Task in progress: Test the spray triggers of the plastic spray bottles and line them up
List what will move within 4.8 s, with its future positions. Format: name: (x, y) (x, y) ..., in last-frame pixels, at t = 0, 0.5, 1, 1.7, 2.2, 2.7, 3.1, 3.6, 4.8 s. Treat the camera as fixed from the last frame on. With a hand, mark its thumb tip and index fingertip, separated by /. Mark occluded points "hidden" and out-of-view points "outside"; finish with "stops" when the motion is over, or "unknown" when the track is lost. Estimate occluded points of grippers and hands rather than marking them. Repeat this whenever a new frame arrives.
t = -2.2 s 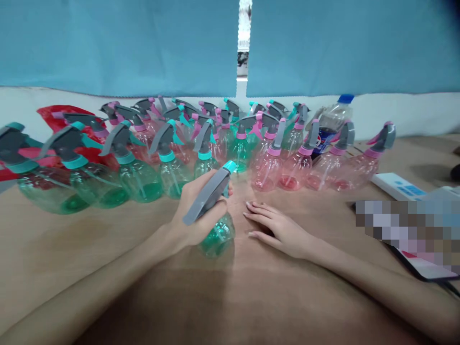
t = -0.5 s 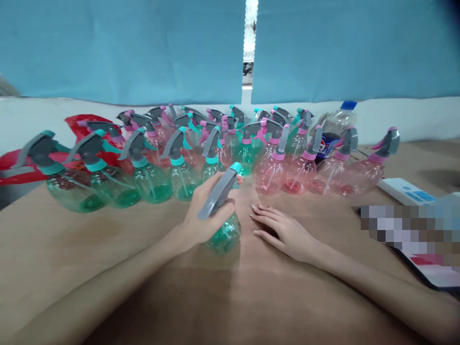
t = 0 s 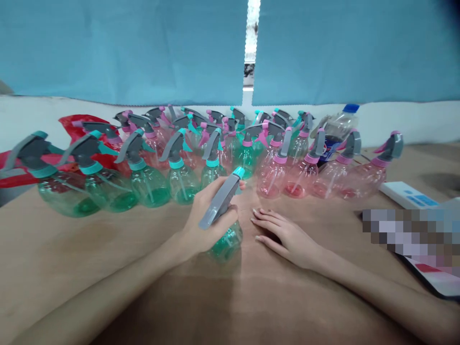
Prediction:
left hand: (236, 207)/(244, 192) (236, 207)/(244, 190) (235, 207)/(243, 193) (233, 207)/(237, 206) (234, 206)/(243, 188) (233, 206)/(245, 185) (234, 205)/(245, 188) (236, 203)/(243, 189) (232, 208)/(240, 204)

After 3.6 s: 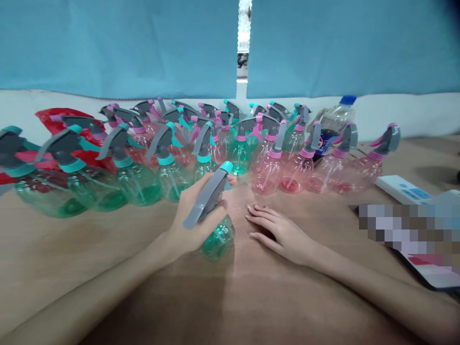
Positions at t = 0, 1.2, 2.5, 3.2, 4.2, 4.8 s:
left hand: (226, 201)/(234, 185) (221, 206)/(229, 201) (225, 203)/(234, 183) (223, 205)/(234, 184) (223, 205)/(232, 192) (223, 206)/(229, 202)

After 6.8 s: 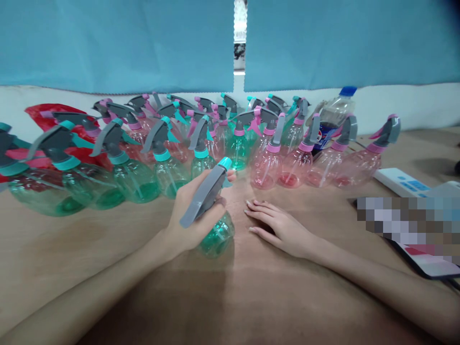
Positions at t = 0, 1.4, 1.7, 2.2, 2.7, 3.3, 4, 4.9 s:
green spray bottle with grey trigger head: (213, 216) (210, 217) (211, 217) (213, 216) (224, 213) (230, 212) (236, 173) (238, 161)
left hand: (223, 200)/(234, 177) (221, 203)/(226, 199) (223, 204)/(232, 191) (227, 201)/(237, 180) (240, 197)/(245, 173) (255, 202)/(246, 165) (221, 221)/(215, 193) (215, 225)/(222, 202)
right hand: (252, 231)/(244, 215) (253, 231)/(243, 215) (253, 231)/(243, 215) (252, 231)/(243, 215) (252, 229)/(243, 213) (221, 267)/(235, 199) (224, 188)/(240, 168) (234, 182)/(249, 152)

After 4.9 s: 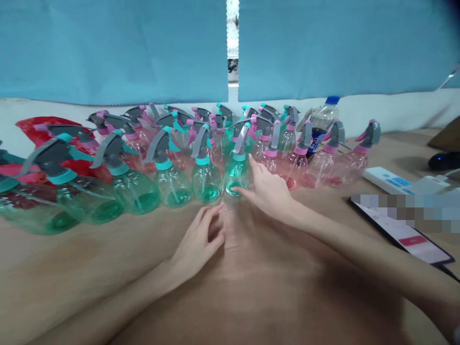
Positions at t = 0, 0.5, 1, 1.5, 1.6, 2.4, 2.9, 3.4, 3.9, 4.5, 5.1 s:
pink spray bottle with grey trigger head: (269, 158) (269, 158) (268, 164) (275, 181) (278, 189) (270, 249) (233, 215) (233, 213) stops
left hand: (220, 232)/(225, 208) (221, 228)/(224, 208) (222, 233)/(227, 214) (225, 227)/(228, 215) (231, 223)/(232, 211) (282, 229)/(285, 197) (241, 199)/(248, 176) (236, 201)/(246, 186) (235, 204)/(245, 191) (237, 201)/(245, 182) (237, 199)/(244, 178)
right hand: (237, 188)/(249, 157) (275, 175)/(277, 159) (258, 170)/(270, 159) (265, 187)/(277, 175) (267, 197)/(279, 183) (254, 302)/(256, 233) (259, 263)/(251, 212) (250, 260)/(240, 227) (251, 252)/(241, 225) stops

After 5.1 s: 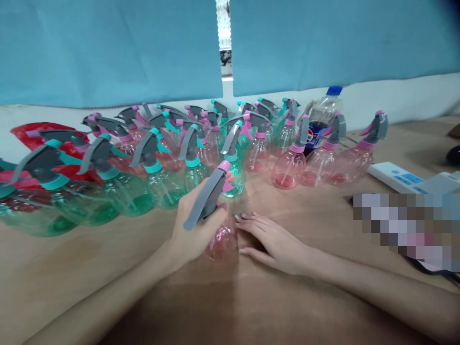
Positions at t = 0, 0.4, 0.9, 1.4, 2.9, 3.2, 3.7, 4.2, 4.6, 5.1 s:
left hand: (224, 204)/(232, 182) (223, 205)/(231, 184) (224, 204)/(224, 200) (223, 205)/(225, 198) (222, 209)/(225, 205) (222, 213)/(226, 209) (225, 212)/(237, 194) (225, 212)/(231, 198) (228, 211)/(232, 191) (225, 210)/(233, 192)
right hand: (243, 254)/(234, 227) (242, 255)/(233, 230) (242, 255)/(233, 230) (242, 255)/(234, 230) (245, 244)/(239, 221) stops

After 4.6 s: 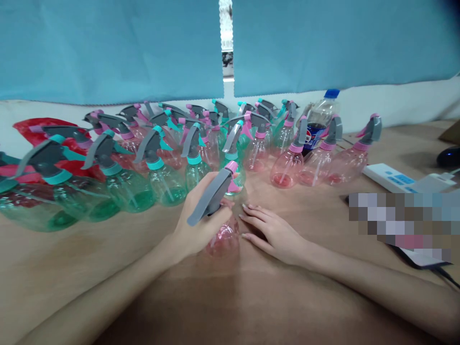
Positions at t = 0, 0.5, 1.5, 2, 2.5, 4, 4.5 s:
left hand: (229, 207)/(233, 188) (226, 206)/(233, 189) (228, 207)/(232, 186) (225, 207)/(226, 203) (228, 208)/(239, 187) (232, 208)/(242, 184) (231, 207)/(233, 200)

